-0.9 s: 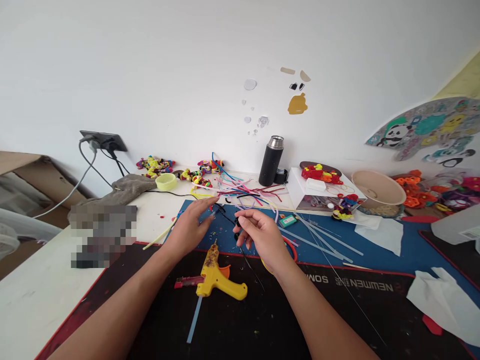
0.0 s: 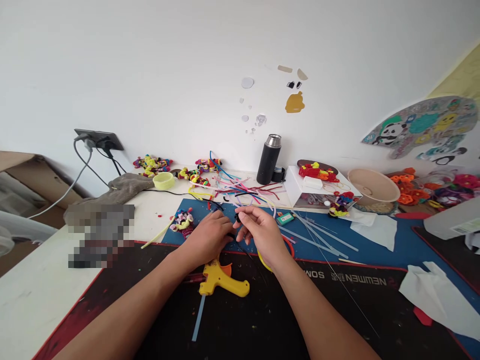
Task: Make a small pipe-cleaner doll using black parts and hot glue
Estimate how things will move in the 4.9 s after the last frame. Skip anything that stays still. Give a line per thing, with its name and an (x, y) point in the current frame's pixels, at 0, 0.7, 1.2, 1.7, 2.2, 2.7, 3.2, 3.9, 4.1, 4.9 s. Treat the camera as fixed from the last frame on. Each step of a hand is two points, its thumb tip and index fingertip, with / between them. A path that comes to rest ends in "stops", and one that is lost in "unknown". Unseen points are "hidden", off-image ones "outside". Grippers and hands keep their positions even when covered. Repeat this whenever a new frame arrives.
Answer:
small black pipe-cleaner piece: (237, 216) (236, 218) (234, 222) (230, 221) (228, 221) (226, 218) (225, 219) (228, 218) (229, 219) (229, 222)
left hand: (232, 235)/(232, 238) (228, 231)/(230, 232) (236, 227)/(230, 228) (231, 220)/(227, 224) (229, 219)/(224, 222) (227, 217)/(222, 220) (227, 216)/(222, 222) (228, 219)/(225, 217) (228, 222)/(227, 216) (226, 225)/(230, 220)
right hand: (238, 212)/(235, 212) (237, 213)/(234, 214) (235, 212)/(234, 214) (233, 216)/(229, 215) (229, 223)/(226, 218) (229, 234)/(221, 229) (232, 220)/(229, 216) (231, 219)/(233, 223) (231, 219)/(233, 224) (230, 222)/(232, 227)

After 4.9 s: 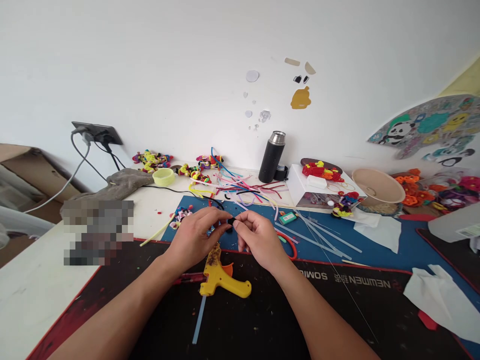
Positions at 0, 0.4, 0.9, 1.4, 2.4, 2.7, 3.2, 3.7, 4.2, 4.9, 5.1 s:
small black pipe-cleaner piece: (231, 221) (230, 222) (230, 224) (230, 227) (230, 233) stops
small black pipe-cleaner piece: (229, 230) (229, 230) (229, 230) (230, 226) (224, 220) (224, 221) (226, 224) stops
left hand: (228, 224)/(232, 219) (228, 224)/(231, 221) (227, 221)/(232, 216) (228, 228)/(228, 229) (225, 219)/(225, 217) (227, 220)/(225, 214) (229, 222)/(227, 216) (229, 226)/(227, 216) (229, 228)/(227, 217) (230, 227)/(227, 218) (232, 228)/(230, 219)
right hand: (232, 221)/(234, 226) (230, 220)/(231, 225) (232, 220)/(233, 226) (236, 221)/(234, 228) (237, 223)/(232, 222) (232, 225)/(229, 216) (229, 229)/(226, 222) (228, 230)/(226, 225) (229, 230)/(226, 227) (231, 224)/(231, 229) (232, 223)/(232, 230)

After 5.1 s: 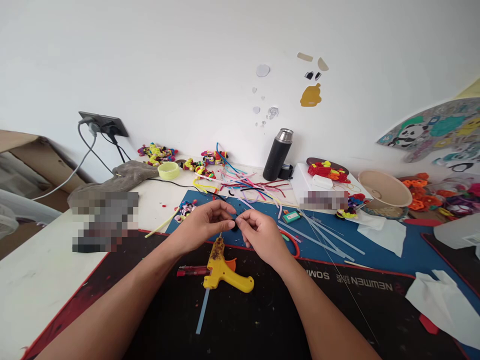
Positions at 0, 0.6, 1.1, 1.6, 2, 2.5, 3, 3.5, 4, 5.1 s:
small black pipe-cleaner piece: (235, 221) (235, 222) (234, 218) (234, 221) (235, 221) (234, 221) (235, 216) (234, 217) (234, 218) (232, 240)
left hand: (237, 224)/(235, 215) (235, 226)/(240, 219) (234, 220)/(238, 215) (235, 222)/(238, 222) (234, 224)/(238, 224) (234, 223)/(236, 226) (234, 210)/(233, 218) (237, 216)/(229, 226) (236, 216)/(230, 225) (228, 213)/(230, 215)

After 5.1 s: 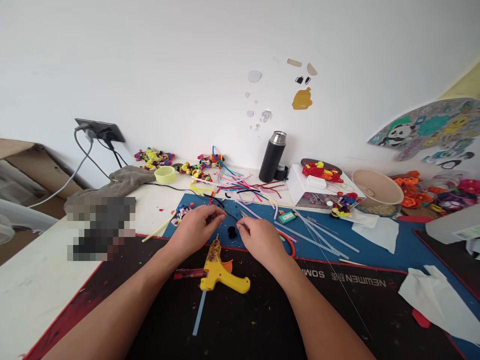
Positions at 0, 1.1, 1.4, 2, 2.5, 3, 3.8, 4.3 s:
yellow hot glue gun: (218, 273) (213, 276) (225, 266) (289, 264) (282, 264) (296, 251) stops
left hand: (224, 215)/(226, 217) (216, 205)/(220, 208) (210, 201)/(214, 202) (214, 204)/(217, 206) (216, 207)/(218, 210) (208, 203)/(211, 203) (190, 195)/(191, 198) (181, 197)/(182, 198)
right hand: (240, 225)/(237, 228) (225, 292)/(226, 280) (238, 281)/(241, 280) (292, 280)/(300, 280) (292, 284)/(290, 296) (253, 268)/(248, 262) (234, 255)/(231, 258) (230, 243)/(228, 240)

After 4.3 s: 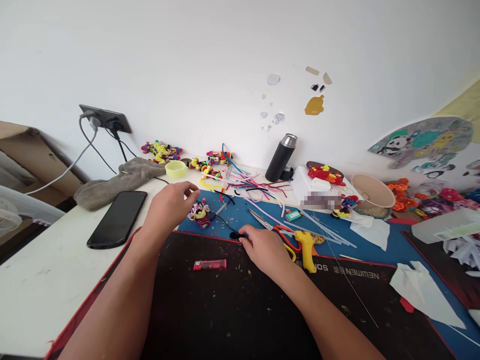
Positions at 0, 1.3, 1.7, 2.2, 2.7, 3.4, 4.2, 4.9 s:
small black pipe-cleaner piece: (240, 236) (242, 226) (246, 227) (246, 229) (251, 225) (253, 220) (250, 216) (252, 216)
left hand: (198, 192)/(197, 193) (199, 202)/(197, 203) (203, 202)/(198, 206) (206, 203)/(198, 207) (214, 204)/(203, 211) (244, 225)/(238, 223) (242, 216)/(235, 223) (242, 219)/(242, 219)
right hand: (243, 237)/(240, 234) (236, 225)/(236, 226) (236, 226)/(235, 227) (234, 227)/(235, 228) (238, 220)/(239, 223) (244, 215)/(243, 219) stops

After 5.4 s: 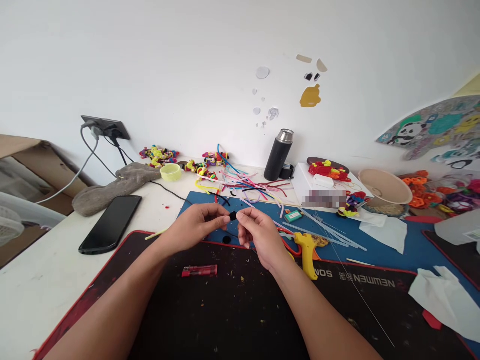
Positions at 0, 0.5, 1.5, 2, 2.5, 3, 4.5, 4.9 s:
yellow hot glue gun: (307, 248) (307, 248) (307, 250) (306, 237) (263, 222) (264, 218) (252, 206) (251, 207)
small black pipe-cleaner piece: (233, 216) (229, 215) (226, 211) (238, 230) (246, 247) (241, 234) (235, 224) (230, 213)
left hand: (233, 218)/(230, 225) (232, 213)/(225, 223) (227, 209)/(218, 220) (239, 227)/(234, 235) (247, 245)/(243, 252) (243, 229)/(237, 239) (237, 220)/(230, 231) (230, 211)/(227, 222)
right hand: (236, 212)/(239, 221) (235, 212)/(237, 220) (302, 265)/(307, 256) (310, 248)/(313, 250) (268, 237)/(266, 223) (269, 230)/(260, 223) (255, 212)/(245, 212) (251, 215)/(246, 216)

